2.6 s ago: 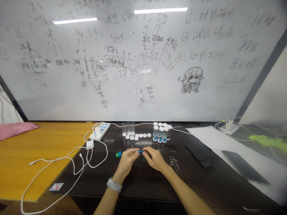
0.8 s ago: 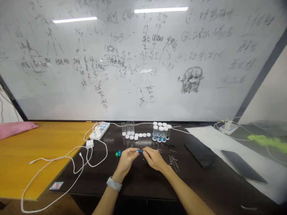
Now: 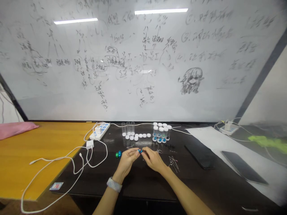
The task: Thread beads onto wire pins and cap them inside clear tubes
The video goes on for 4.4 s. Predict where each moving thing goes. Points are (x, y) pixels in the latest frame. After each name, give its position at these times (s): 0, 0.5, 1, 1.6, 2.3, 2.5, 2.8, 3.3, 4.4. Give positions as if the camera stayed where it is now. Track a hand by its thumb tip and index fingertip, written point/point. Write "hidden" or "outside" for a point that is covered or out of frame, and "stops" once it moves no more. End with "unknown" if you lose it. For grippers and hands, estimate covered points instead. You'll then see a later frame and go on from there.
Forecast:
blue bead on a wire pin: (140, 151) (140, 153) (142, 156) (144, 153) (147, 147) (148, 146) (142, 150) (139, 154) (134, 154)
clear plastic tube: (132, 132) (132, 132) (132, 132) (132, 132) (139, 148) (141, 149) (140, 152) (140, 152) (138, 151)
left hand: (139, 152)/(139, 149) (140, 153)/(139, 150) (142, 155)/(141, 154) (132, 130)/(133, 128) (144, 150)/(141, 146) (143, 153)/(141, 147) (142, 155)/(141, 148) (144, 157)/(142, 148) (140, 153)/(139, 146)
right hand: (143, 153)/(142, 153) (141, 155)/(140, 156) (142, 151)/(138, 152) (145, 147)/(145, 150) (150, 143)/(150, 144) (150, 143)/(151, 144) (146, 147)/(147, 146) (146, 148)/(144, 147) (146, 148)/(142, 146)

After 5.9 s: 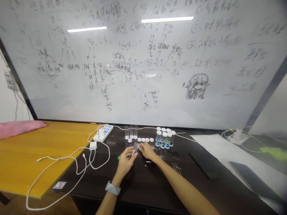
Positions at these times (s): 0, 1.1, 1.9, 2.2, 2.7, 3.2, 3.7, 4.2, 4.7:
blue bead on a wire pin: hidden (134, 160) hidden hidden (133, 159) hidden hidden hidden (141, 163)
clear plastic tube: (135, 149) (139, 156) (138, 155) (138, 155) (139, 154) (141, 155) (141, 153) (141, 153) (145, 155)
white tube cap: (139, 145) (144, 150) (144, 150) (143, 150) (146, 150) (146, 151) (145, 147) (144, 148) (150, 147)
left hand: (137, 154)/(134, 148) (141, 160)/(141, 151) (141, 159)/(140, 152) (140, 158)/(139, 151) (139, 158)/(139, 150) (141, 157)/(143, 151) (140, 155)/(141, 150) stops
right hand: (140, 149)/(139, 148) (159, 153)/(151, 152) (147, 146)/(146, 146) (143, 153)/(144, 149) (147, 153)/(145, 147) (147, 153)/(144, 148) (146, 150)/(143, 146) (145, 150)/(141, 146) (149, 149)/(149, 145)

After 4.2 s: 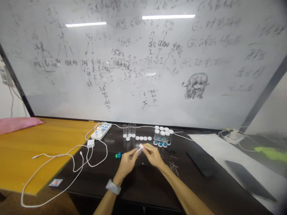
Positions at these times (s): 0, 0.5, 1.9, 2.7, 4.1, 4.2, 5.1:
blue bead on a wire pin: hidden (138, 161) hidden (170, 146) stops
clear plastic tube: (139, 152) (142, 153) (171, 142) stops
white tube cap: (141, 146) (147, 146) (172, 135) stops
dark bead: hidden hidden (120, 156) hidden (140, 161) stops
straight silver wire pin: hidden hidden hidden (174, 171) (146, 155) stops
left hand: (139, 152)/(140, 149) (138, 152)/(139, 148) (121, 155)/(122, 154) (133, 151)/(133, 149) (141, 163)/(143, 159) stops
right hand: (142, 149)/(138, 145) (147, 147)/(147, 143) (160, 147)/(158, 147) (171, 165)/(169, 166) (152, 150)/(150, 154) (152, 151)/(149, 154) (154, 152)/(148, 154)

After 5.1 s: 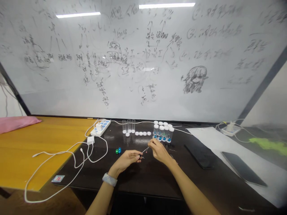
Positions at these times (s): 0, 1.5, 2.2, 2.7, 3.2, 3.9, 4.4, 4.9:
dark bead: (141, 157) hidden hidden hidden (137, 150) stops
straight silver wire pin: (145, 150) (138, 146) (135, 143) (135, 143) hidden hidden hidden hidden
left hand: (141, 157)/(143, 154) (140, 155)/(140, 151) (138, 152)/(137, 148) (139, 152)/(138, 148) (140, 152)/(138, 148) stops
right hand: (154, 147)/(148, 148) (143, 146)/(142, 144) (144, 159)/(142, 160) (140, 158)/(140, 159) (140, 150)/(139, 152) stops

